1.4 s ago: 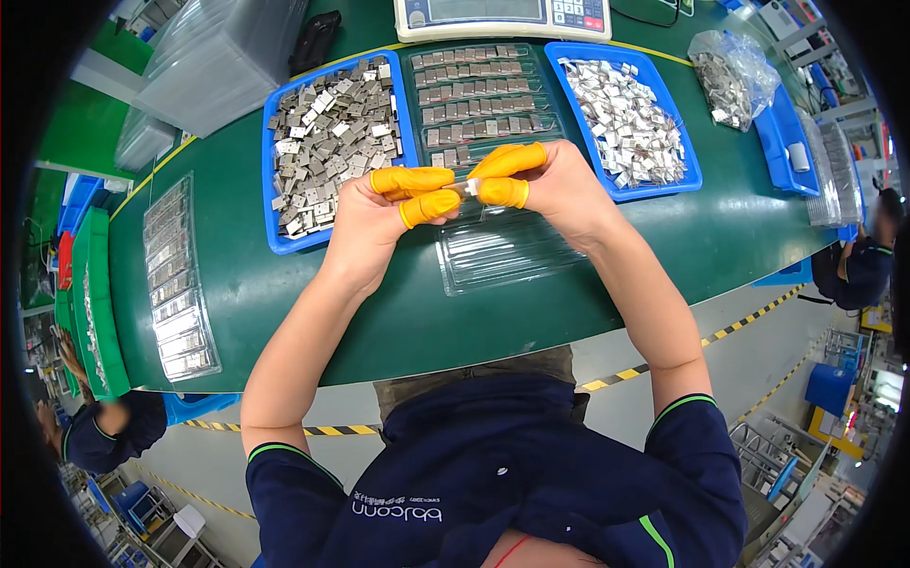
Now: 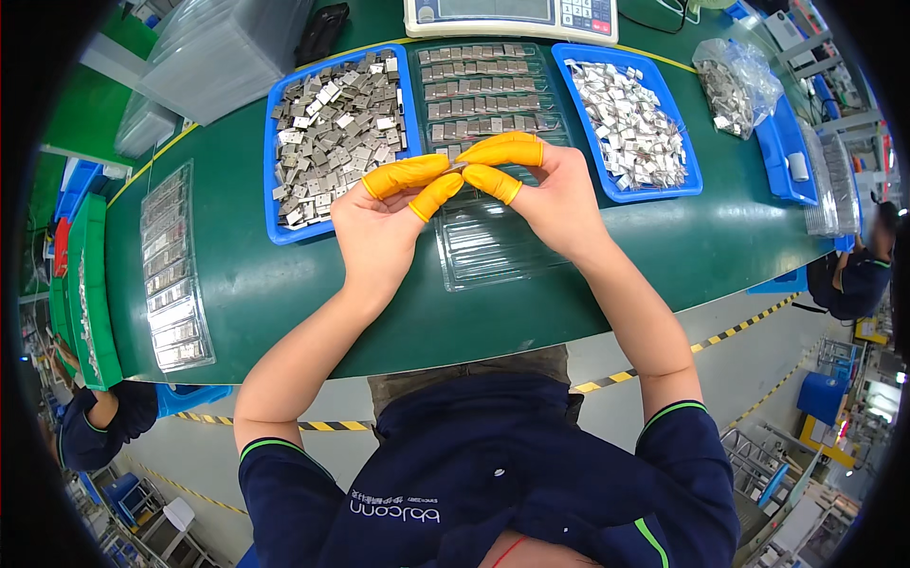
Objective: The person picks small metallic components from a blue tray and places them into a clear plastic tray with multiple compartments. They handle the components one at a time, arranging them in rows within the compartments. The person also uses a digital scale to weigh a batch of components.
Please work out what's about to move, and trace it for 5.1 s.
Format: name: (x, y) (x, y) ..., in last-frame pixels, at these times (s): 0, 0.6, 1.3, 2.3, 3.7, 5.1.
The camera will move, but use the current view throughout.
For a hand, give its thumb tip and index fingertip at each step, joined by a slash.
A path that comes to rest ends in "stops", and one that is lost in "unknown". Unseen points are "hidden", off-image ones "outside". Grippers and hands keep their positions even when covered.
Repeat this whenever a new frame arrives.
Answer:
small metal connector shell: (458, 166) (475, 149) stops
small metal connector shell: hidden hidden hidden (380, 125) (448, 171) (458, 180)
small white connector insert: hidden hidden hidden (658, 59) (467, 163) hidden
left hand: (447, 186)/(438, 160) (447, 191)/(444, 166) (355, 145)/(340, 134) (360, 126)/(366, 115) (441, 186)/(434, 164) (447, 186)/(454, 197)
right hand: (474, 177)/(468, 159) (496, 157)/(491, 144) (610, 113)/(620, 88) (660, 68)/(666, 56) (481, 166)/(474, 146) (485, 185)/(461, 151)

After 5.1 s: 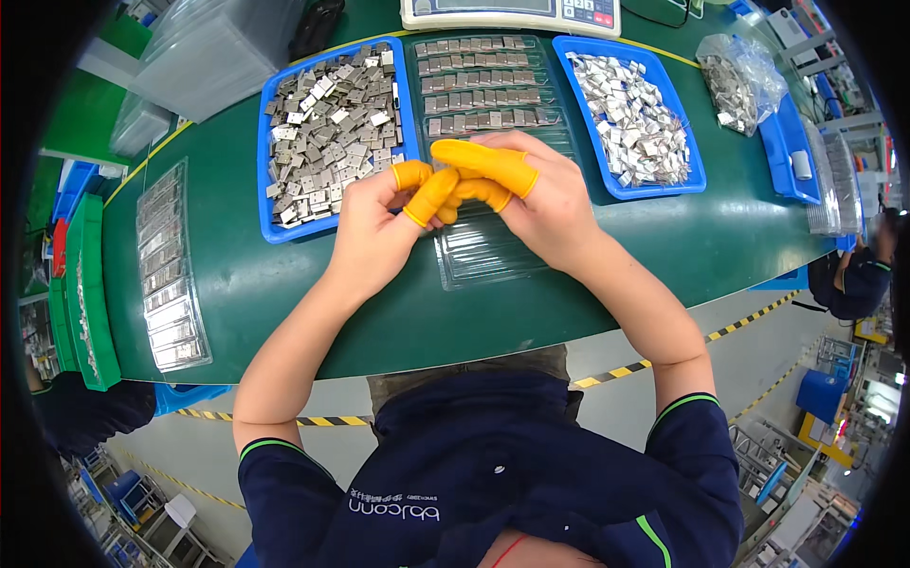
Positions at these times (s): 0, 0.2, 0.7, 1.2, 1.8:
small metal connector shell: (455, 176) (462, 169) (476, 155) (488, 143) (488, 143)
left hand: (443, 183)/(451, 194) (428, 172)/(441, 180) (421, 170)/(443, 169) (354, 131)/(349, 110) (370, 128)/(357, 111)
right hand: (483, 182)/(457, 147) (505, 138)/(492, 104) (480, 165)/(481, 147) (530, 132)/(527, 116) (629, 106)/(633, 95)

